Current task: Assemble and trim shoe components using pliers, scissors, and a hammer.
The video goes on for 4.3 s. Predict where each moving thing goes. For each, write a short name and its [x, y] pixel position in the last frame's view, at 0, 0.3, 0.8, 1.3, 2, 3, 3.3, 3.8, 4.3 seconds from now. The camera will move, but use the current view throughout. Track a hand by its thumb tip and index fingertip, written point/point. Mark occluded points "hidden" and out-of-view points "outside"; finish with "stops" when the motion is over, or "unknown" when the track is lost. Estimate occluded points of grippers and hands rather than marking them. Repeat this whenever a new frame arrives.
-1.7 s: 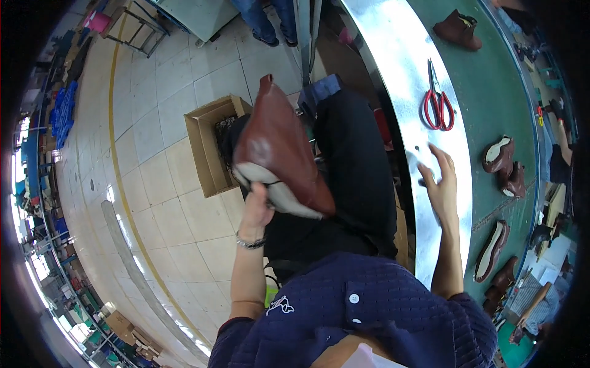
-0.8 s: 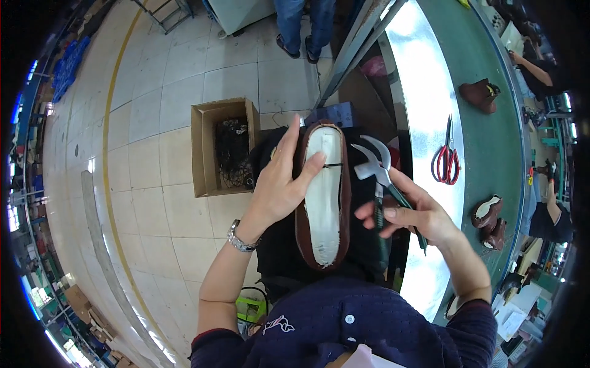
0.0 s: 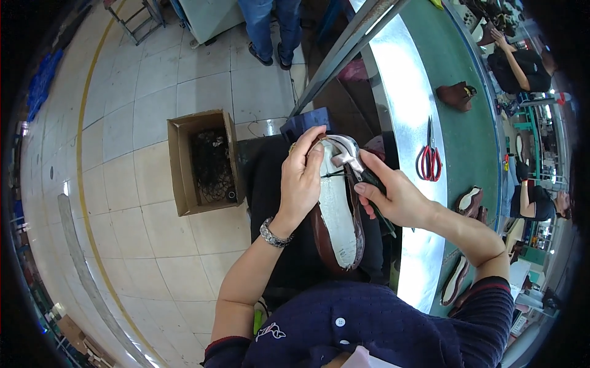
brown leather ankle boot: [337, 204] [335, 204] [335, 204] [331, 206] [326, 207] [328, 207] [330, 206] [345, 210] [357, 266]
green-handled lasting pliers: [363, 175] [364, 169] [347, 145] [346, 137] [413, 206] [421, 217] stops
red-handled scissors: [429, 154] [429, 154] [429, 154] [429, 154] [429, 154] [395, 244] [375, 232] [416, 218] [429, 156]
thin black band: [332, 174] [329, 175] [328, 172] [327, 173] [311, 176] [323, 169] [323, 166] [329, 172] hidden
left hand: [320, 145]/[323, 131] [315, 145]/[313, 129] [318, 146]/[314, 130] [318, 158]/[311, 134] [310, 162]/[304, 131] [305, 217]/[296, 234] [308, 215]/[297, 233] [341, 181]/[328, 159] [319, 237]/[310, 236]
right hand: [359, 188]/[353, 156] [365, 186]/[356, 152] [357, 166]/[341, 123] [357, 159]/[339, 111] [412, 219]/[420, 203] [421, 254]/[375, 262] [384, 229]/[376, 258] [419, 220]/[405, 234] [432, 164]/[440, 159]

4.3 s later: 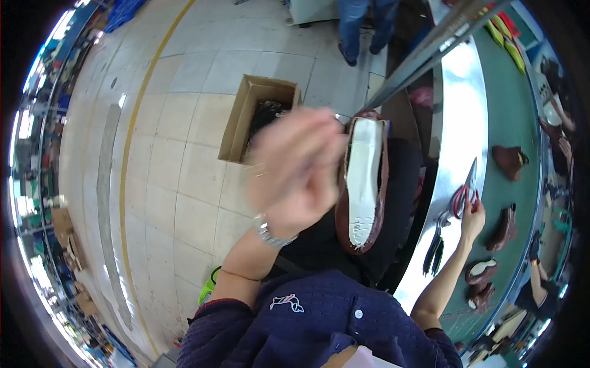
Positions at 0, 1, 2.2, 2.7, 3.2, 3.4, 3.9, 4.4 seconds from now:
brown leather ankle boot: [363, 182] [370, 183] [370, 203] [361, 189] [356, 187] [348, 211] [355, 223] [358, 179]
left hand: [339, 137]/[331, 124] [360, 173]/[349, 149] [373, 183]/[368, 153] [373, 162]/[368, 155] [330, 144]/[360, 150] [333, 155]/[363, 184] [349, 166]/[363, 204] [328, 148]/[355, 154]
right hand: [467, 200]/[476, 199] [378, 188]/[376, 171] [360, 236]/[367, 195] [348, 219]/[361, 200] [352, 244]/[370, 187] [345, 268]/[364, 217] [341, 272]/[361, 229] [354, 227]/[380, 184]

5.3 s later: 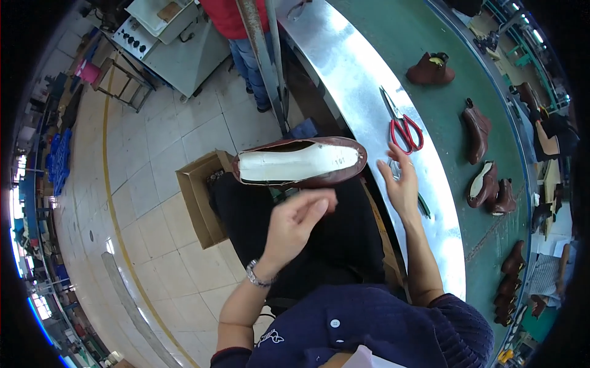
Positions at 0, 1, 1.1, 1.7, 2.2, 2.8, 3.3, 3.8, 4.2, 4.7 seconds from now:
brown leather ankle boot: [300, 163] [293, 149] [291, 148] [287, 149] [288, 153] [287, 147] stops
green-handled lasting pliers: [408, 187] [336, 141] [335, 144] [328, 119] [328, 123] [326, 112] [317, 126] [305, 131] [290, 137] [277, 133]
left hand: [320, 203]/[326, 190] [310, 176]/[284, 117] [305, 170]/[282, 120] [308, 165]/[296, 133] [311, 163]/[296, 132] [310, 159]/[294, 128] [310, 158]/[297, 133] [311, 162]/[290, 128] [289, 165]/[272, 134] [291, 170]/[271, 138]
right hand: [380, 165]/[393, 144] [333, 152]/[321, 129] [326, 154]/[319, 132] [343, 147]/[324, 118] [333, 129]/[326, 101] [333, 128]/[316, 84] [332, 142]/[301, 101] [327, 147]/[298, 107] [311, 149]/[278, 110] [297, 151]/[273, 99]

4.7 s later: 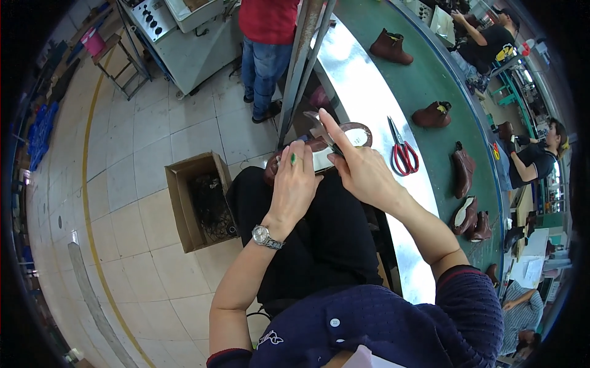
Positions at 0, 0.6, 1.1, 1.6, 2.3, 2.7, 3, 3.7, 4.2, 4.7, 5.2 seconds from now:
brown leather ankle boot: [319, 156] [317, 154] [316, 167] [274, 212] [292, 213] stops
green-handled lasting pliers: [330, 141] [309, 145] [338, 128] [321, 213] [301, 224] [263, 187] [273, 171] [284, 200] [286, 209] [281, 230] [284, 251]
left hand: [319, 179]/[308, 145] [299, 181]/[292, 147] [294, 185]/[293, 140] [256, 211]/[251, 207] [266, 195]/[279, 182] [283, 194]/[282, 177] [284, 195]/[278, 176] [294, 214]/[282, 188] [279, 222]/[279, 201] [287, 233]/[275, 206] [306, 257]/[294, 228]
right hand: [336, 161]/[329, 111] [320, 167]/[312, 120] [340, 149]/[338, 100] [329, 223]/[314, 190] [326, 237]/[294, 210] [297, 194]/[256, 166] [297, 181]/[264, 152] [314, 203]/[277, 185] [310, 215]/[276, 190] [321, 227]/[274, 212] [325, 244]/[274, 234]

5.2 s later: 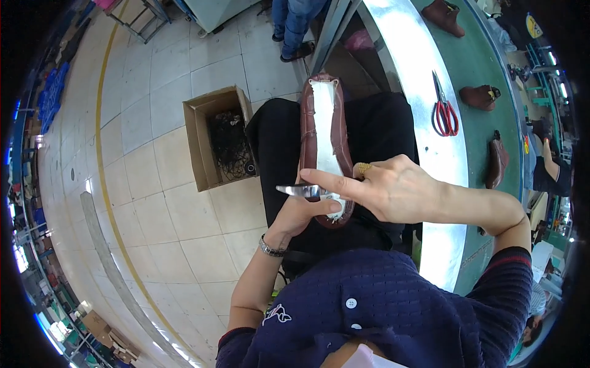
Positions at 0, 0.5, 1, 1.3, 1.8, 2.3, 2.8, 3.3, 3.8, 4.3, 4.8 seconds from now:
brown leather ankle boot: [325, 150] [323, 148] [323, 158] [336, 157] [341, 174] [342, 187] [344, 192] [338, 209] [355, 203] [456, 160] [488, 146]
green-handled lasting pliers: [321, 192] [325, 211] [411, 138] [410, 184] [396, 206] [387, 210] [391, 219] [407, 191] [436, 197] stops
left hand: [335, 204]/[323, 170] [335, 212]/[337, 186] [342, 149]/[322, 123] [355, 202]/[314, 122] [349, 145]/[343, 140] [354, 161]/[342, 150] [359, 171]/[338, 140] [317, 144]/[360, 174] [375, 102]/[411, 146] [391, 102]/[400, 110] [375, 118]/[382, 121]
right hand: [362, 191]/[308, 171] [357, 204]/[309, 190] [417, 142]/[399, 137] [401, 198]/[398, 186] [384, 196]/[380, 217] [379, 217]/[401, 225] [380, 219]/[397, 240] [408, 200]/[413, 211] [393, 201]/[406, 157] [461, 184]/[458, 179] [475, 107]/[489, 106]

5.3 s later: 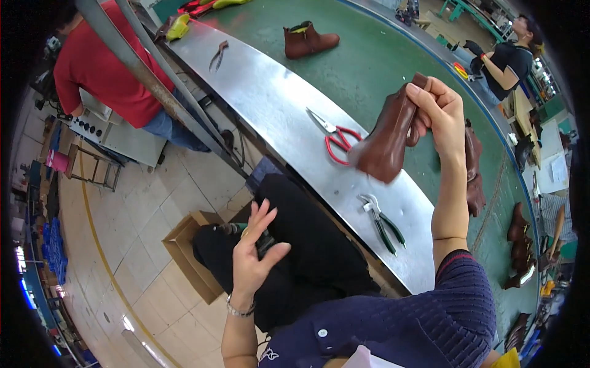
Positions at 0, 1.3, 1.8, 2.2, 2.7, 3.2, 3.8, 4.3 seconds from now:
brown leather ankle boot: [389, 136] [262, 260] [263, 263] [267, 267] [264, 269] [264, 264] [266, 241] [238, 268]
green-handled lasting pliers: [381, 221] [381, 221] [341, 241] [312, 272] [302, 269] [304, 273] [341, 245] [353, 228]
left hand: [290, 248]/[273, 211] [252, 243]/[248, 228] [249, 247]/[249, 235] [251, 250]/[256, 240] [246, 252]/[254, 244] [245, 246]/[254, 239] [295, 280]/[245, 234] [224, 259]/[228, 248]
right hand: [409, 88]/[418, 106] [342, 214]/[345, 188] [334, 237]/[330, 247] [288, 271]/[324, 278] [283, 280]/[323, 270] [277, 272]/[317, 280] [318, 247]/[319, 256] [349, 239]/[337, 211]

